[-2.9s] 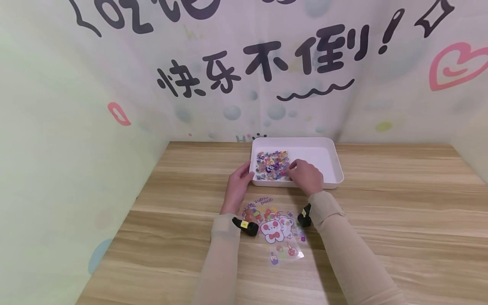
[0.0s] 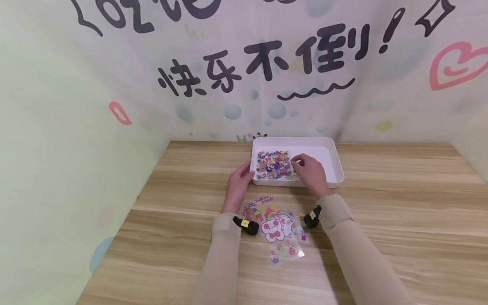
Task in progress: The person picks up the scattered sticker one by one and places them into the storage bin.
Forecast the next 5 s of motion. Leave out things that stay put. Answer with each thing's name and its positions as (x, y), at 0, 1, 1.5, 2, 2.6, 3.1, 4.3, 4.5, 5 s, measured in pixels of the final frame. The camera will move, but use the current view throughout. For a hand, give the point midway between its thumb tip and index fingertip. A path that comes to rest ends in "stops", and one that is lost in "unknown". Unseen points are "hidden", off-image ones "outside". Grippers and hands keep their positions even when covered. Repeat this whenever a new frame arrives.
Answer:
right hand: (291, 162) (289, 171) (285, 178) (277, 186) (267, 197) (267, 201) (275, 207) (276, 207) (279, 204)

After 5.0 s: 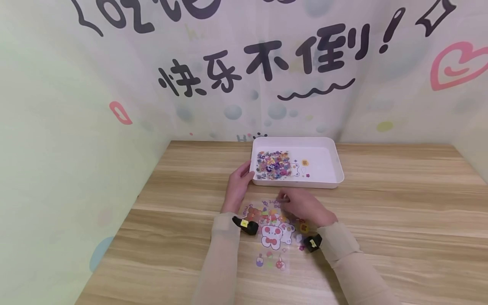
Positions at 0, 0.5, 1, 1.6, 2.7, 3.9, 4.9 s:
sticker sheet with red-bow white bunny: (271, 236) (270, 235) (273, 235) (278, 229) (283, 203) (283, 174) (286, 162)
right hand: (278, 204) (281, 204) (285, 202) (291, 196) (306, 177) (314, 166) (320, 158)

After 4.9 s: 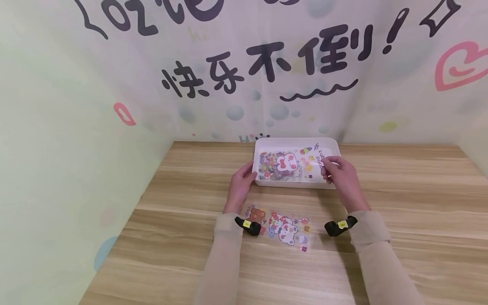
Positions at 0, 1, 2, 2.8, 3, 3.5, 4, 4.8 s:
right hand: (322, 159) (317, 156) (312, 158) (308, 160) (307, 161) (305, 163) (306, 164) (309, 167)

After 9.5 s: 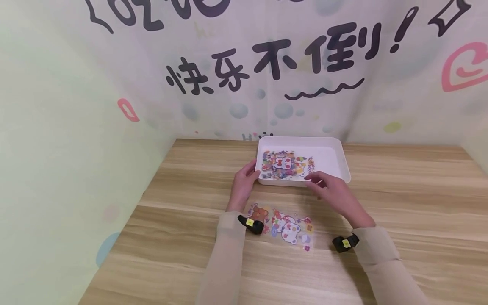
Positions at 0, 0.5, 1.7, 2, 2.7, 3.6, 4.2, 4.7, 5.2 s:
sticker sheet with white bear and flowers: (290, 230) (290, 230) (289, 229) (291, 224) (291, 222) (290, 222) (291, 222) (290, 219) (290, 217)
right hand: (303, 182) (301, 197) (299, 220) (300, 215) (301, 217) (304, 217) (303, 213) (308, 211) (308, 208)

